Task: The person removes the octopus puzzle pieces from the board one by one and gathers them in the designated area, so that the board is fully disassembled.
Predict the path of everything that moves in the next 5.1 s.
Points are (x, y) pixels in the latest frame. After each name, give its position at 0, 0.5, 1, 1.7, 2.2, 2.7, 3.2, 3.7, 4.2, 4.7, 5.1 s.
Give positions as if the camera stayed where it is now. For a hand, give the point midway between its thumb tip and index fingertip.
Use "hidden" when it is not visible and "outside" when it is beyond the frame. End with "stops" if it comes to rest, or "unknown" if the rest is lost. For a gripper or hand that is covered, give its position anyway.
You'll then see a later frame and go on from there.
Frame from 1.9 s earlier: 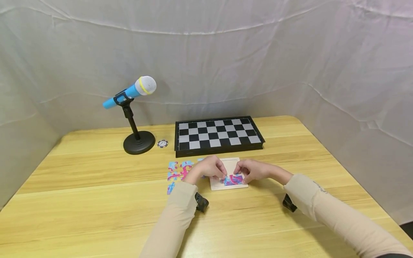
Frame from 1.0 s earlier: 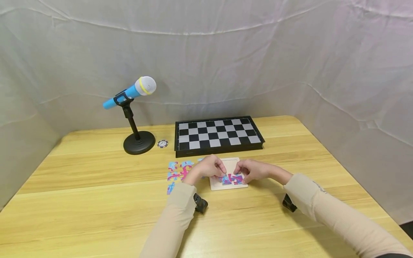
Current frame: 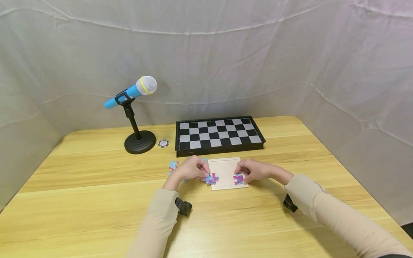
blue, pink and purple puzzle piece: (211, 179) (200, 180) (190, 184) (187, 188) stops
left hand: (210, 175) (197, 176) (188, 180) (183, 183) (185, 181) (193, 178) (205, 177) (217, 176) (224, 177) (233, 176) (238, 175)

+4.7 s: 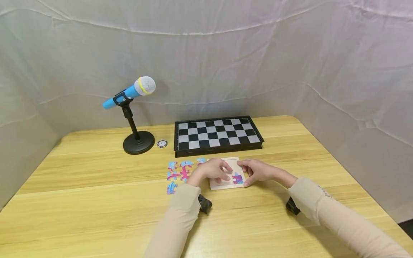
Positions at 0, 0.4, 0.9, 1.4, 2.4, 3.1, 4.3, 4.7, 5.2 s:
purple corner puzzle piece: (237, 179) (237, 179) (237, 179) (237, 179) (238, 179) (233, 179) (209, 176) (203, 179) (201, 184)
left hand: (232, 176) (237, 175) (237, 175) (237, 173) (238, 173) (234, 172) (209, 169) (202, 173) (200, 178)

